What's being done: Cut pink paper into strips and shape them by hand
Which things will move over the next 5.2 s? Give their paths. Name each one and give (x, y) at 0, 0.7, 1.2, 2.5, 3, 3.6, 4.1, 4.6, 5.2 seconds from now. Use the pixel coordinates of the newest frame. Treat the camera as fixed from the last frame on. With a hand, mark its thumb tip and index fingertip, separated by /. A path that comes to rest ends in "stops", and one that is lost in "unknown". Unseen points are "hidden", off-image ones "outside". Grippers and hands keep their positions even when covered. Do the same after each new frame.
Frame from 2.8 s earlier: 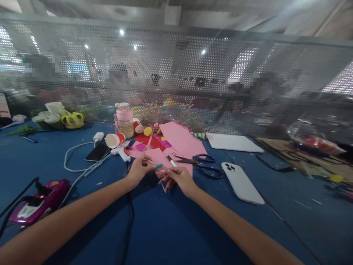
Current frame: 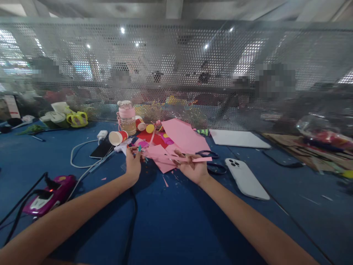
long pink paper strip: (173, 158) (176, 162) (175, 166) (177, 160) (168, 162) (168, 164) (165, 165) (164, 173) (165, 175)
left hand: (141, 148)/(136, 148) (161, 167)/(164, 157) (165, 173)/(173, 170) (165, 178)/(173, 172) (153, 157)/(164, 161) (160, 158)/(163, 161) (165, 165)/(160, 170) (167, 169)/(160, 173) (165, 167)/(161, 171)
right hand: (188, 154)/(195, 165) (190, 146)/(184, 152) (184, 153)/(182, 152) (176, 157)/(168, 150) (174, 157)/(171, 149) (174, 157)/(176, 156) (170, 160)/(171, 162) (165, 170)/(164, 175) (162, 178)/(164, 175)

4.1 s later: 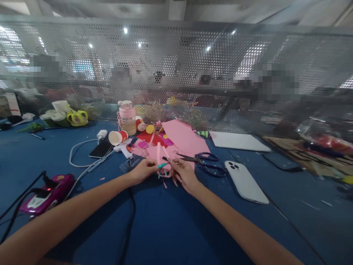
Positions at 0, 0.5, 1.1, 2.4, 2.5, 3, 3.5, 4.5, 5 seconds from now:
long pink paper strip: (164, 166) (163, 174) (164, 176) (164, 182) (164, 181) (163, 179) (163, 178) (161, 171) (168, 166)
left hand: (164, 166)/(159, 171) (166, 171)/(159, 175) (165, 168)/(161, 172) (166, 171)/(165, 174) (165, 172)/(164, 171) (167, 176)/(168, 169) (165, 170)/(164, 167) (163, 166)/(161, 161) (160, 158)/(161, 157)
right hand: (170, 161)/(170, 163) (164, 171)/(163, 176) (161, 180)/(163, 176) (161, 177)/(165, 175) (161, 177)/(166, 175) (161, 174)/(173, 159) (161, 170)/(173, 156) (160, 167)/(163, 177) (177, 157)/(176, 168)

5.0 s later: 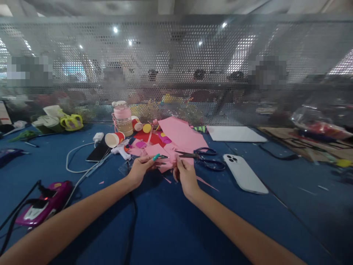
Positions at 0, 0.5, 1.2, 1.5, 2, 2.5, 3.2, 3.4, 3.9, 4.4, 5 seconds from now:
long pink paper strip: (167, 166) (168, 166) (166, 172) (167, 169) (165, 171) (166, 167) (166, 167) (165, 173) (166, 173) (163, 178) (150, 196)
left hand: (158, 158)/(160, 157) (159, 162)/(160, 159) (169, 168)/(163, 172) (162, 162)/(163, 175) (167, 168)/(163, 176) (163, 161)/(157, 182) (164, 161)/(163, 178) (170, 166)/(164, 177) (166, 165)/(161, 178) (169, 168)/(163, 174) (173, 180)/(161, 183)
right hand: (176, 155)/(175, 167) (178, 153)/(179, 163) (168, 163)/(172, 173) (167, 162)/(173, 175) (165, 166)/(168, 174) (169, 160)/(171, 172) (170, 160)/(171, 173) (169, 162)/(171, 173) (169, 160)/(172, 176) (168, 162)/(170, 175) (165, 163)/(170, 178)

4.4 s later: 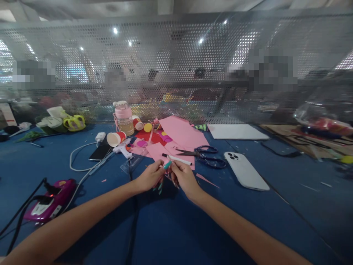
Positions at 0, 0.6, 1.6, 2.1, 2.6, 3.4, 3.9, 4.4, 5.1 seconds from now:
long pink paper strip: (164, 175) (151, 192) (146, 192) (143, 198) (139, 204) (140, 212) (140, 213) (141, 209) (138, 213)
left hand: (170, 166)/(164, 171) (174, 177)/(162, 181) (165, 174)/(165, 174) (172, 166)/(165, 172) (169, 167)/(165, 174) (171, 167)/(169, 172) (172, 167)/(167, 174) (171, 168)/(167, 171) (168, 167)/(166, 173)

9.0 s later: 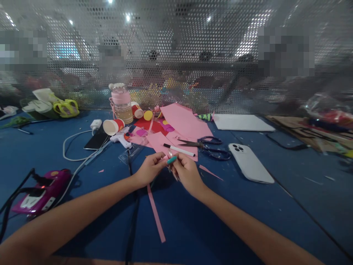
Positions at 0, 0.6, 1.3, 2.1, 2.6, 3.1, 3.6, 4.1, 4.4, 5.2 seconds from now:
long pink paper strip: (153, 204) (148, 207) (146, 211) (148, 211) (151, 212) (152, 212) (152, 212) (153, 212) (151, 215) (153, 215)
left hand: (173, 159)/(164, 166) (169, 155)/(168, 163) (169, 159)/(165, 167) (169, 155)/(165, 165) (168, 156)/(166, 165) (166, 156)/(163, 165) (167, 156)/(163, 167) (162, 151)/(162, 168) (165, 154)/(163, 165) (164, 157)/(162, 164)

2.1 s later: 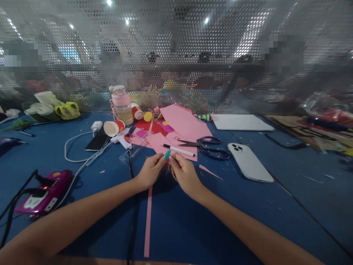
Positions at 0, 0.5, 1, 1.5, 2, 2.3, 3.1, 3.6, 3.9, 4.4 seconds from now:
left hand: (169, 155)/(165, 166) (168, 156)/(166, 165) (166, 156)/(164, 165) (167, 157)/(163, 167) (162, 152)/(163, 168) (165, 154)/(163, 165) (164, 157)/(162, 164) (164, 157)/(162, 165) (164, 157)/(161, 165) (162, 153)/(162, 165)

